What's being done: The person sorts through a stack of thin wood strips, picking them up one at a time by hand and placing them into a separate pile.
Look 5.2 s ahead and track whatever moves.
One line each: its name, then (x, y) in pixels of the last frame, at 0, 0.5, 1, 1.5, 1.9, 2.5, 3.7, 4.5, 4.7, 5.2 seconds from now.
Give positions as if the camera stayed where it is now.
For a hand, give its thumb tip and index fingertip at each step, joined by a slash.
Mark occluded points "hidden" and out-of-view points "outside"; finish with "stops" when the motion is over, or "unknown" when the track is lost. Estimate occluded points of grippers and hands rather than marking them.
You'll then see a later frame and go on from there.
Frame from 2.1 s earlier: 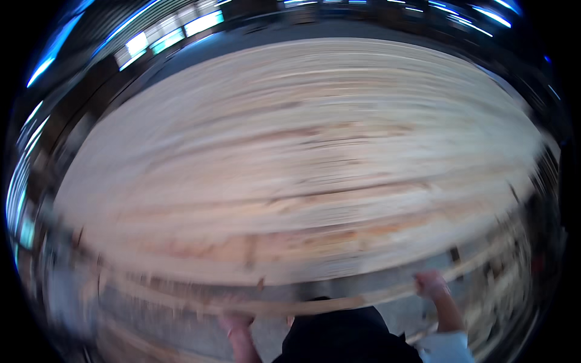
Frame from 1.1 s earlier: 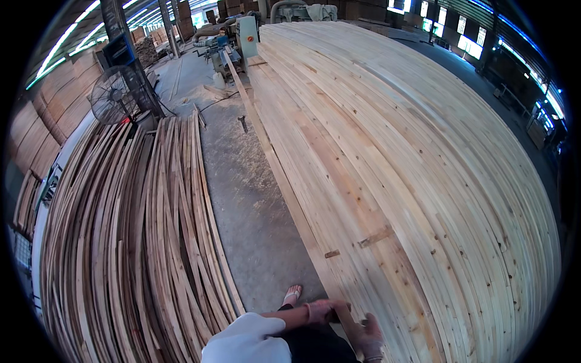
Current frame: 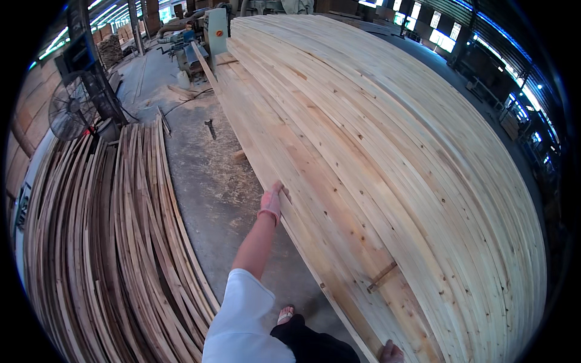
long thin pale wood strip: (259, 165) (266, 179) (284, 211) hidden hidden hidden (223, 60) hidden hidden hidden
long thin pale wood strip: hidden hidden hidden (451, 322) (454, 331) outside (335, 301) (322, 298) (308, 271) (299, 254)
left hand: (280, 183)/(283, 186) (336, 312)/(342, 314) (286, 242)/(296, 245) (310, 264)/(315, 272) (376, 251)/(382, 260) (338, 265)/(348, 275) (326, 280)/(334, 285) (325, 312)/(334, 314) (334, 330)/(342, 331) (332, 306)/(335, 307)
right hand: (388, 341)/(383, 349) (338, 290)/(338, 286) (368, 344)/(364, 350) (429, 319)/(448, 313) (443, 329)/(459, 326) (371, 358)/outside outside outside (360, 346)/(359, 349) outside

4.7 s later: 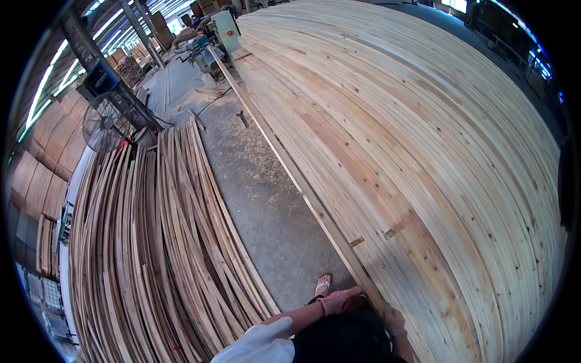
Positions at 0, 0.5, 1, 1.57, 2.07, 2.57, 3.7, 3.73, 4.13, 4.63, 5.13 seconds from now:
long thin pale wood strip: (322, 218) (307, 196) (293, 142) (286, 133) (307, 165) (301, 157) hidden hidden (238, 58) (238, 58) hidden
long thin pale wood strip: hidden hidden hidden hidden hidden hidden (423, 315) (415, 311) (339, 237) (321, 233) (325, 229)
left hand: (358, 287)/(366, 289) (353, 259)/(358, 261) (315, 180)/(321, 184) (300, 157)/(310, 162) (337, 231)/(342, 240) (336, 232)/(345, 242) (379, 210)/(396, 222) (376, 213)/(391, 226) (326, 217)/(348, 234) (310, 222)/(335, 235) (328, 241)/(346, 248)
right hand: (386, 308)/(387, 313) (416, 333)/(418, 340) outside (408, 285)/(406, 295) (371, 268)/(383, 267) (370, 278)/(375, 277) (427, 337)/(434, 338) (417, 342)/(425, 342) (390, 353)/(391, 354) outside (420, 357)/outside

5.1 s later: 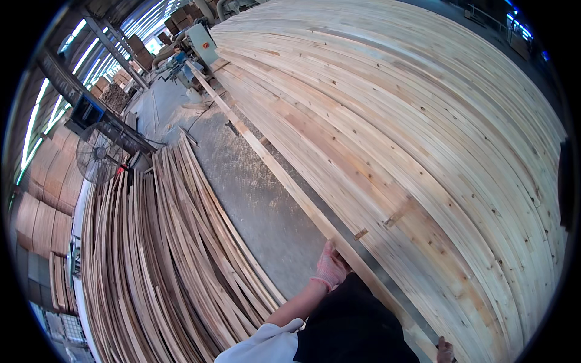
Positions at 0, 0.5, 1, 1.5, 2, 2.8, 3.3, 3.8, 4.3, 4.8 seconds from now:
long thin pale wood strip: (325, 227) (335, 239) (347, 229) (312, 192) (247, 116) (211, 103) (305, 131) (295, 170) (267, 127) (235, 78)
long thin pale wood strip: hidden hidden hidden hidden hidden hidden hidden (484, 258) (474, 276) (366, 275)
left hand: (328, 240)/(348, 244) (370, 297)/(372, 292) (332, 238)/(338, 239) (379, 277)/(382, 280) (322, 195)/(326, 200) (351, 241)/(357, 247) (340, 237)/(350, 248) (302, 190)/(313, 193) (359, 204)/(377, 211) (322, 208)/(339, 222)
right hand: (441, 341)/(441, 347) (378, 299)/(377, 300) (434, 344)/(434, 351) (459, 348)/(460, 352) (453, 326)/(451, 333) (367, 248)/(373, 246) (367, 265)/(376, 263) (477, 272)/(494, 262) (468, 293)/(469, 292) (409, 330)/(407, 325)

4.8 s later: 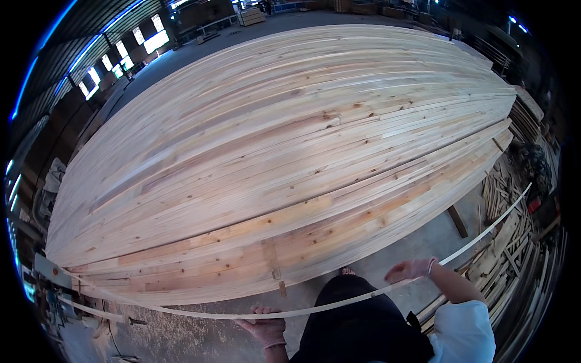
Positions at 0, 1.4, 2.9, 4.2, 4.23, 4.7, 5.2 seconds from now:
long thin pale wood strip: (313, 310) outside outside (159, 336) (155, 333) (162, 325) (172, 318)
left hand: (234, 320)/(252, 314) (271, 330)/(285, 311) (313, 309)/(319, 304) (241, 319)/(246, 314) (234, 321)/(239, 317) (263, 328)/(273, 320) (211, 326)/(217, 321)
right hand: (390, 280)/(386, 279) (442, 245)/(436, 243) (442, 227)/(446, 221) (304, 295)/(308, 288) (315, 291)/(320, 284) (287, 313)/(297, 304) (348, 210)/(351, 188)

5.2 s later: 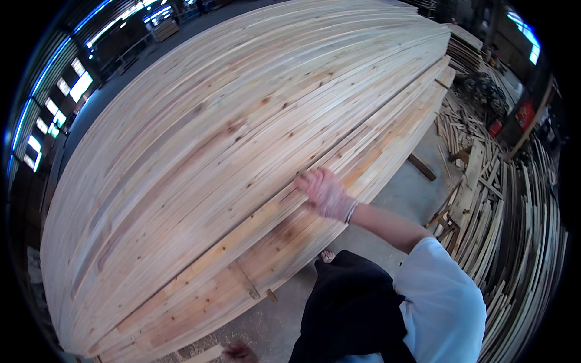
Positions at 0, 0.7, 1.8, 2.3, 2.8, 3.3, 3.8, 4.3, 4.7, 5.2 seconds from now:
long thin pale wood strip: (186, 359) hidden outside hidden hidden hidden hidden hidden hidden hidden
long thin pale wood strip: (295, 195) (319, 282) outside outside outside outside outside hidden hidden hidden
left hand: (223, 354)/(226, 347) (225, 319)/(240, 308) (262, 330)/(266, 324) (323, 296)/(325, 288) (263, 334)/(264, 327) (319, 297)/(322, 291) (304, 316)/(310, 302) (200, 351)/(202, 341) (271, 343)/(278, 325) (242, 343)/(246, 333)
right hand: (304, 206)/(300, 183) (349, 262)/(354, 251) (387, 206)/(392, 205) (333, 272)/(334, 266) (385, 212)/(388, 204) (399, 197)/(402, 194) (423, 159)/(429, 159) (349, 235)/(360, 228) (271, 312)/(277, 304) (329, 278)/(335, 264)

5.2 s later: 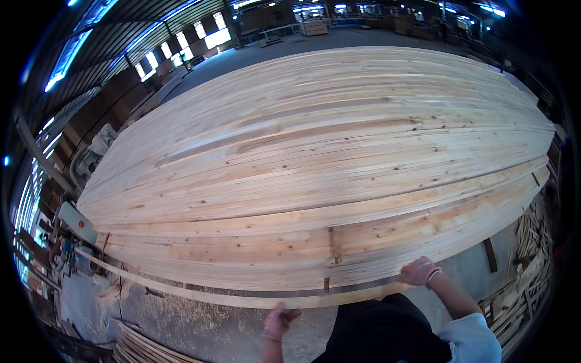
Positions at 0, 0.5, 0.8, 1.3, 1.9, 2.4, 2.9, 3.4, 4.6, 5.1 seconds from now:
long thin pale wood strip: (195, 296) (226, 284) (216, 287) hidden hidden (98, 267) (98, 267) hidden hidden hidden
long thin pale wood strip: hidden hidden (408, 203) (433, 195) (400, 217) (342, 275) (332, 293) (283, 304) (247, 308) (210, 298)
left hand: (280, 304)/(287, 299) (327, 298)/(336, 296) (280, 294)/(282, 300) (296, 269)/(307, 263) (335, 267)/(351, 262) (344, 270)/(363, 260) (324, 286)/(334, 284) (310, 303)/(317, 295) (385, 291)/(389, 288) (303, 295)/(308, 289)
right hand: (398, 282)/(406, 275) (339, 304)/(338, 290) (374, 287)/(373, 273) (448, 203)/(451, 188) (449, 199)/(446, 194) (465, 255)/(463, 253) (469, 254)/(471, 255) (441, 267)/(442, 265) (473, 244)/(480, 243) (440, 265)/(445, 268)

